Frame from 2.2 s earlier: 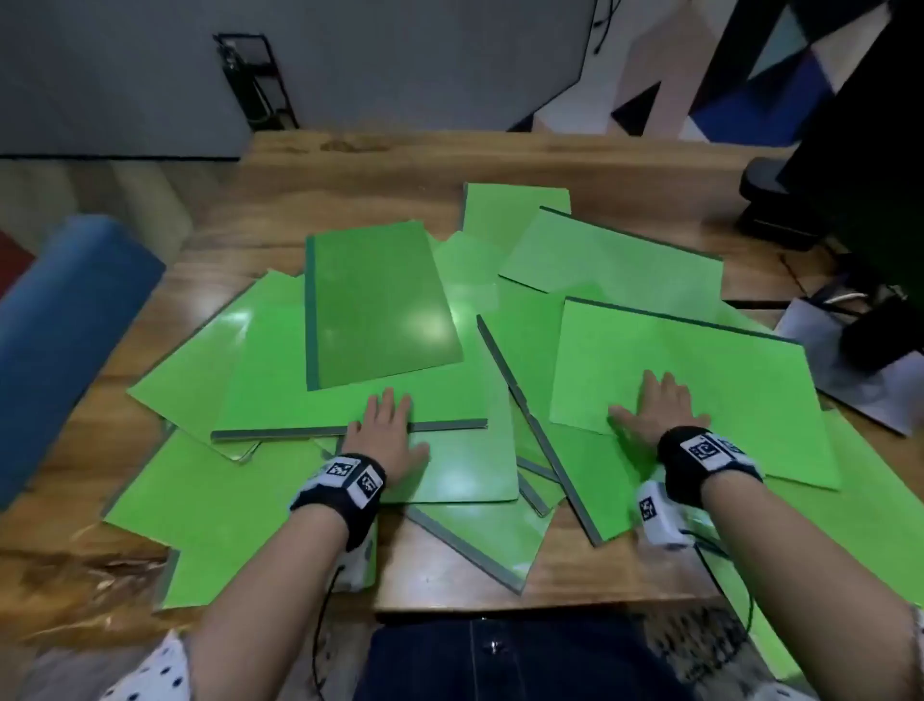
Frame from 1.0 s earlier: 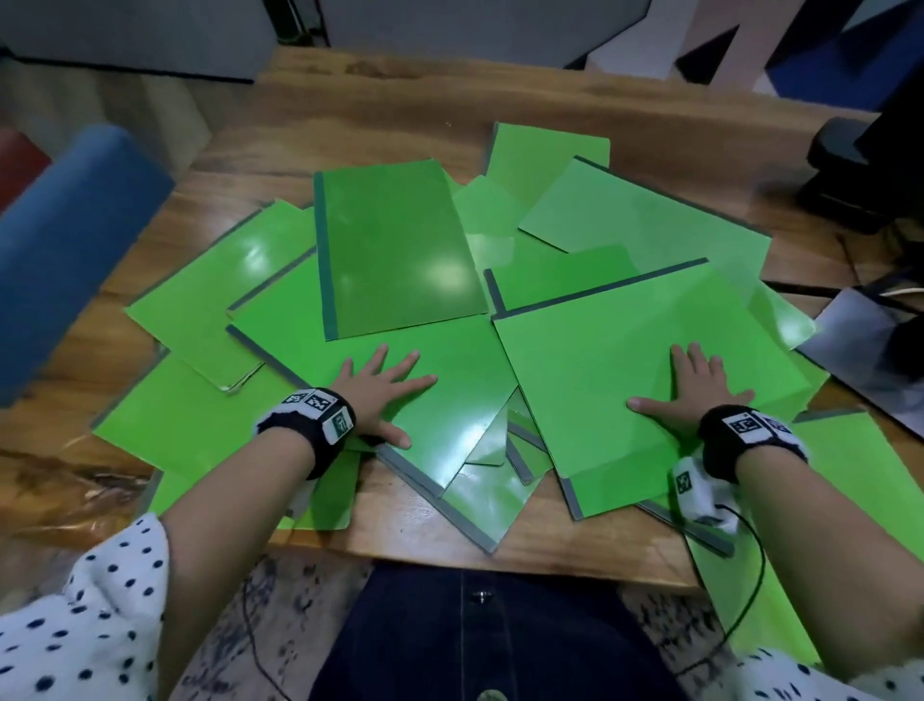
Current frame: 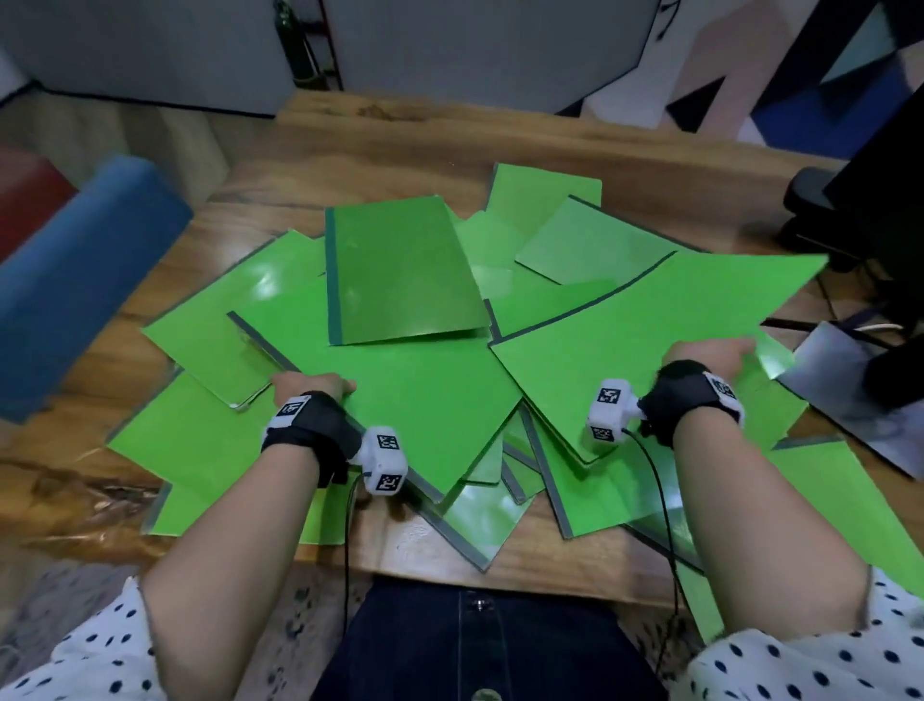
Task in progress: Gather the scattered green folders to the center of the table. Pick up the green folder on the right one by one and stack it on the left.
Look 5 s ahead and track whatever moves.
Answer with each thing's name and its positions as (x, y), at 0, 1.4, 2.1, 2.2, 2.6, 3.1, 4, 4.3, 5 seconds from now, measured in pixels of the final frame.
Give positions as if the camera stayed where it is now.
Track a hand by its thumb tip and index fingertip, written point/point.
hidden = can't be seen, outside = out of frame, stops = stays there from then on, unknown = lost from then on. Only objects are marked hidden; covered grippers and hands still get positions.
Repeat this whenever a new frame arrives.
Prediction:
green folder stack with grey spines: (397, 383) (506, 329) (422, 341) (409, 333) (403, 330) (437, 364) (434, 355) (456, 382) (449, 412)
light green folder with grey spine: (642, 340) (551, 314) (420, 323) (408, 315) (400, 314) (436, 351) (435, 341) (456, 371) (445, 405)
dark green folder with teal spine: (401, 270) (401, 270) (401, 270) (401, 270) (519, 260) (548, 318) (601, 389) (605, 397) (588, 246)
bright green folder: (599, 484) (599, 484) (599, 484) (593, 402) (598, 412) (614, 473) (614, 473) (614, 539) (571, 400)
left hand: (356, 383)/(296, 392) (424, 288)/(436, 286) (370, 307)/(344, 316) (359, 301)/(334, 314) (351, 299)/(329, 312) (385, 324)/(356, 336) (389, 318)/(355, 327) (405, 345)/(379, 351) (404, 365)/(365, 373)
right hand: (716, 344)/(735, 347) (611, 293)/(631, 272) (558, 340)/(570, 320) (551, 349)/(558, 316) (526, 367)/(527, 334) (561, 365)/(603, 335) (658, 426)/(695, 399) (629, 430)/(704, 420) (632, 271)/(687, 250)

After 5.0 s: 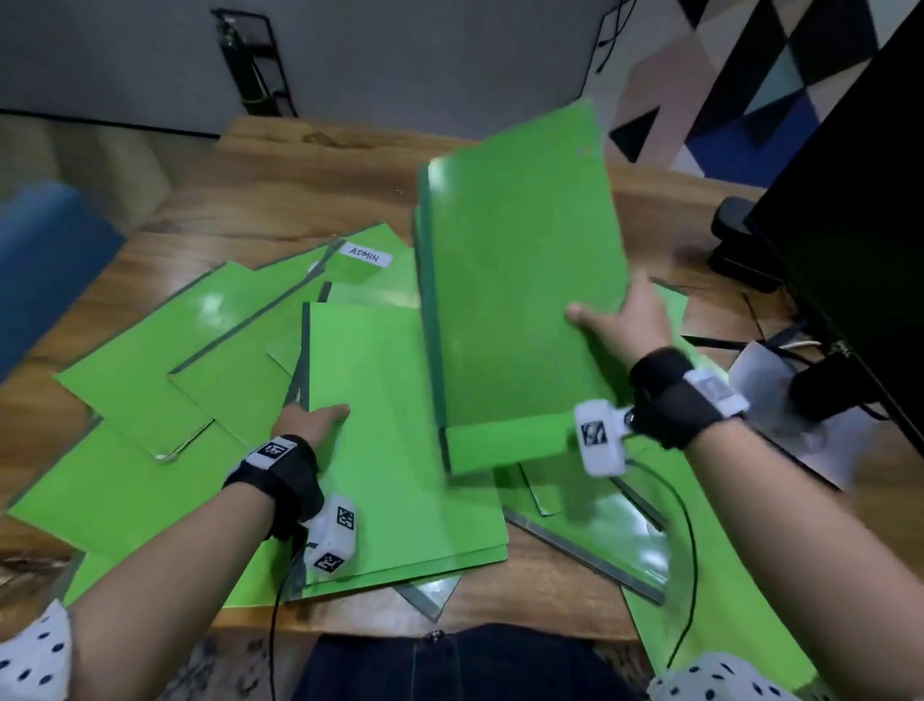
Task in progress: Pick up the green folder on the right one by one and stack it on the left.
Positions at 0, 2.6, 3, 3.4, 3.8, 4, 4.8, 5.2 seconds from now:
green folder stack with grey spines: (397, 448) (342, 466) (334, 471) (334, 437) (263, 412) (224, 377) (281, 442) (325, 419)
dark green folder with teal spine: (523, 282) (338, 436) (334, 412) (332, 414) (258, 390) (224, 357) (278, 420) (319, 394)
bright green folder: (513, 438) (373, 590) (362, 606) (387, 562) (322, 542) (284, 525) (327, 561) (378, 540)
pale green folder with grey spine: hidden (502, 404) (461, 465) (549, 424) (527, 402) (487, 408) (433, 439) (497, 334)
pale green folder: hidden (392, 297) (392, 297) (392, 297) (392, 297) (392, 297) (392, 297) (419, 242)
left hand: (347, 403)/(307, 412) (299, 402)/(258, 419) (304, 411)/(272, 429) (271, 390)/(249, 406) (195, 366)/(167, 386) (157, 329)/(129, 348) (217, 391)/(186, 411) (256, 378)/(226, 402)
right hand: (568, 304)/(620, 281) (638, 354)/(639, 360) (544, 424)/(575, 394) (582, 332)/(566, 302) (579, 321)/(583, 326) (545, 346)/(553, 344) (432, 402)/(464, 404) (512, 263)/(525, 255)

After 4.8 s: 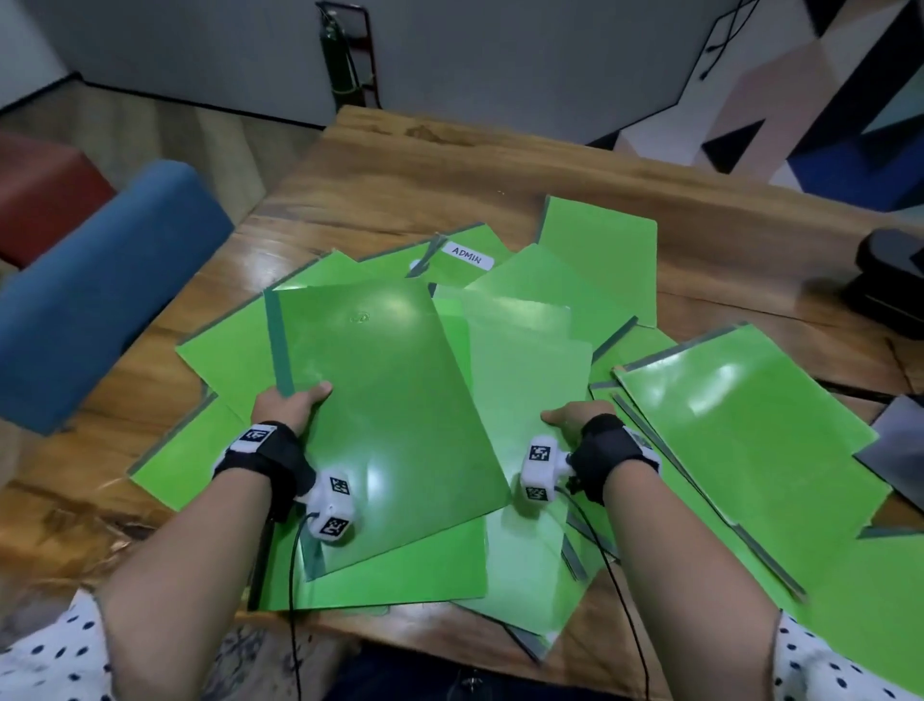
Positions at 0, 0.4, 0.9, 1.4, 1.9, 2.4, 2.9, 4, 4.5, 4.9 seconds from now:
green folder stack with grey spines: (383, 441) (431, 424) (476, 491) (523, 494) (496, 451) (476, 425) (459, 424) (398, 405) (396, 418) (408, 409)
dark green folder with teal spine: (387, 419) (432, 398) (438, 475) hidden hidden hidden hidden hidden hidden hidden
bright green folder: (419, 571) (477, 559) hidden hidden hidden hidden hidden hidden hidden hidden
pale green folder with grey spine: (527, 455) (628, 357) (590, 472) (526, 501) (501, 455) (479, 432) (463, 435) (402, 415) (399, 422) (408, 416)
pale green folder: (505, 311) (606, 254) (591, 307) (529, 322) (496, 266) (467, 247) (439, 247) (334, 238) (329, 253) (368, 237)
lime green folder with grey spine: (744, 419) (744, 419) (744, 419) (744, 419) (760, 413) (710, 441) (675, 434) (564, 332) (576, 377) (576, 361)
left hand: (330, 383)/(295, 398) (373, 375)/(335, 394) (449, 418)/(410, 432) (481, 408)/(425, 434) (458, 372)/(405, 399) (430, 351)/(378, 389) (409, 354)/(360, 393) (328, 358)/(290, 407) (327, 368)/(290, 420) (342, 352)/(312, 392)
right hand: (539, 418)/(567, 424) (667, 284)/(678, 276) (639, 385)/(672, 371) (583, 440)/(603, 446) (649, 413)/(679, 412) (639, 448)/(672, 439) (676, 484)/(783, 486) (638, 276)/(615, 250) (601, 432)/(653, 429) (630, 402)/(679, 359)

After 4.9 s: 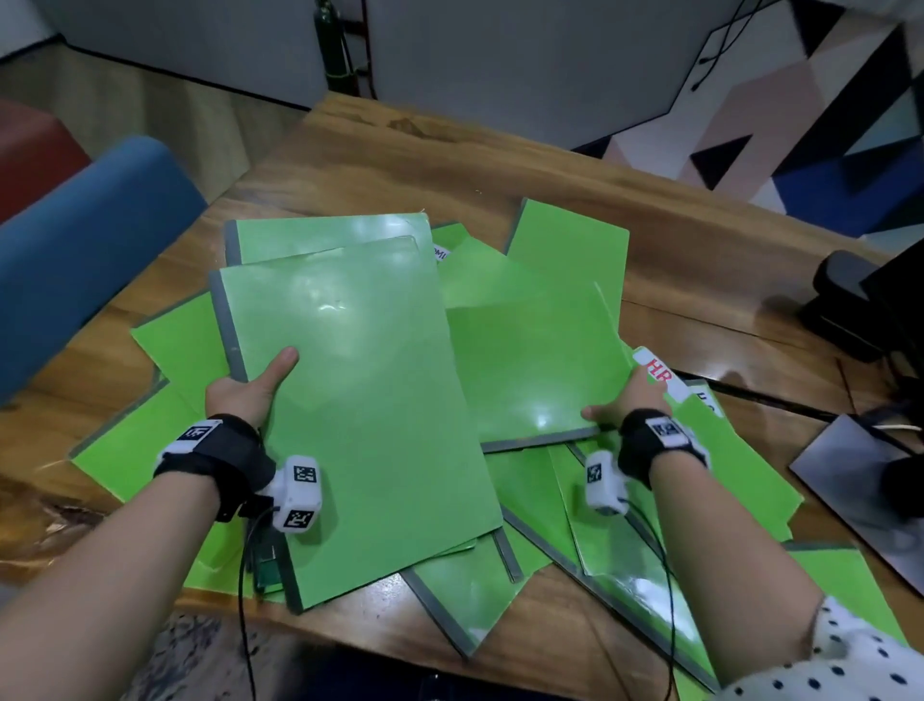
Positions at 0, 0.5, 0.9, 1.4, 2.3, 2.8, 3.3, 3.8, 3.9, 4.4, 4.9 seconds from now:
green folder stack with grey spines: (358, 408) (376, 389) (367, 393) (383, 388) (423, 448) (443, 448) (468, 415) (455, 381) (454, 351) (551, 346) (537, 356)
pale green folder with grey spine: (358, 415) (376, 395) (367, 398) (383, 395) (426, 456) (442, 454) (471, 418) (454, 388) (446, 349) (487, 221) (421, 248)
pale green folder: (325, 234) (350, 227) (336, 229) (349, 203) (413, 272) (454, 263) (467, 220) (478, 191) (494, 150) hidden hidden
lime green folder with grey spine: (534, 369) (500, 327) (488, 318) (527, 309) (589, 511) (615, 493) (737, 264) (725, 292) (706, 331) (619, 339) (564, 336)
green folder with grey spine: (498, 275) (498, 275) (498, 275) (530, 235) (649, 644) (690, 431) (864, 44) (600, 431) (609, 503) (549, 499) (533, 516)
left hand: (292, 348)/(261, 386) (315, 325)/(276, 359) (301, 329)/(264, 357) (311, 310)/(271, 351) (369, 374)/(327, 409) (396, 368)/(351, 395) (420, 324)/(365, 352) (432, 294)/(374, 322) (443, 273)/(381, 296) (515, 289)/(485, 295) (477, 305)/(451, 306)
right hand: (581, 412)/(633, 372) (527, 336)/(572, 329) (478, 365)/(531, 366) (557, 316)/(567, 322) (632, 474)/(691, 456) (695, 461)/(708, 464) (885, 120)/(919, 46) (837, 105)/outside (783, 143)/(758, 40) (625, 183)/(612, 114) (637, 266)/(734, 244)

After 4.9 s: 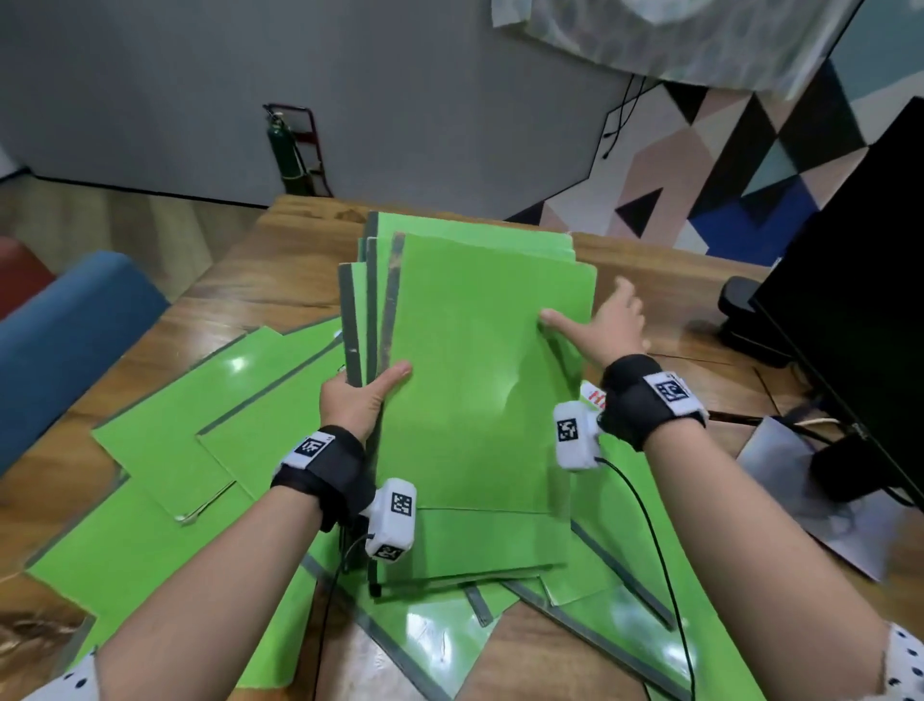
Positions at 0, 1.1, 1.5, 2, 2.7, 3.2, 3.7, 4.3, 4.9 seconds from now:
green folder stack with grey spines: (469, 397) (417, 476) (410, 457) (410, 460) (426, 446) (402, 458) (408, 491) (417, 532) (417, 527)
lime green folder with grey spine: (484, 376) (419, 454) (409, 434) (413, 441) (427, 426) (405, 437) (407, 466) (351, 517) hidden
green folder with grey spine: (476, 542) (429, 615) (425, 597) (421, 616) (424, 588) (405, 603) hidden hidden hidden
green folder with red HR label: (628, 513) (606, 475) (581, 495) (575, 510) (621, 481) (602, 503) (616, 339) (464, 513) (418, 523)
green folder with black H.R label: (641, 430) (641, 430) (641, 430) (641, 430) (585, 433) (546, 436) (529, 380) (396, 592) hidden
glossy green folder with grey spine: (614, 622) (614, 622) (614, 622) (614, 622) (614, 622) (614, 622) (614, 622) (614, 622) (566, 541)
left hand: (410, 360)/(389, 365) (367, 423)/(329, 449) (361, 405)/(320, 434) (361, 412)/(328, 435) (376, 392)/(336, 414) (354, 407)/(312, 428) (361, 433)/(321, 455) (370, 478)/(315, 483) (364, 496)/(307, 485)
right hand: (538, 310)/(616, 282) (582, 474)/(605, 454) (551, 514)/(569, 484) (579, 500)/(644, 460) (644, 515)/(665, 510) (613, 560)/(627, 564) (654, 336)/(677, 315) (509, 483)/(533, 439) (559, 494)/(591, 446)

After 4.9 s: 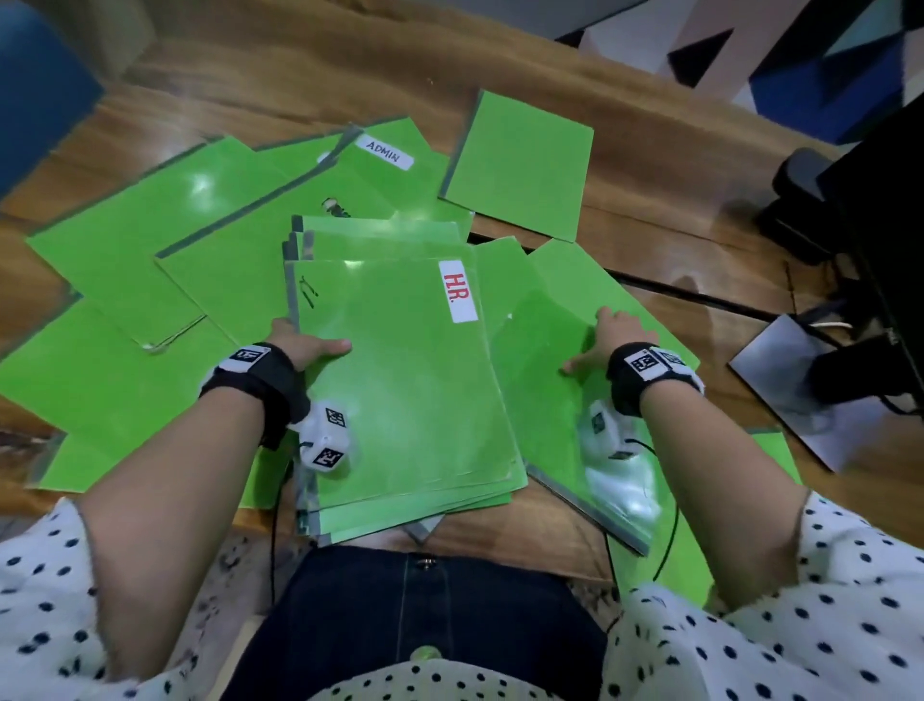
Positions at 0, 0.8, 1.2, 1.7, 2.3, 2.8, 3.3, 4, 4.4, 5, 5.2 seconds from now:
green folder stack with grey spines: (404, 383) (399, 376) (384, 378) (389, 375) (399, 386) (409, 380) (411, 387) stops
green folder with red HR label: (407, 379) (400, 373) (365, 376) (367, 380) (377, 377) hidden hidden hidden hidden hidden hidden
glossy green folder with grey spine: (592, 412) (621, 189) (500, 330) (514, 338) (619, 242) (440, 391) (429, 402) stops
plain green folder with grey spine: (693, 528) (693, 528) (693, 528) (693, 528) (693, 528) (693, 528) (693, 528) (727, 531) (636, 435) (604, 412) (604, 412)
left hand: (349, 345)/(286, 328) (347, 342)/(284, 328) (347, 343)/(285, 326) (350, 344)/(285, 326) (354, 333)/(286, 328) (367, 342)/(286, 331) (361, 346)/(287, 329) stops
right hand: (556, 366)/(598, 322) (601, 172)/(668, 111) (516, 326)/(570, 334) (551, 314)/(587, 301) (572, 230)/(601, 216) (473, 358)/(512, 333) (625, 450)/(617, 391) (604, 406)/(593, 400) (517, 389)/(508, 344) (598, 435)/(634, 445) (630, 467)/(618, 418)

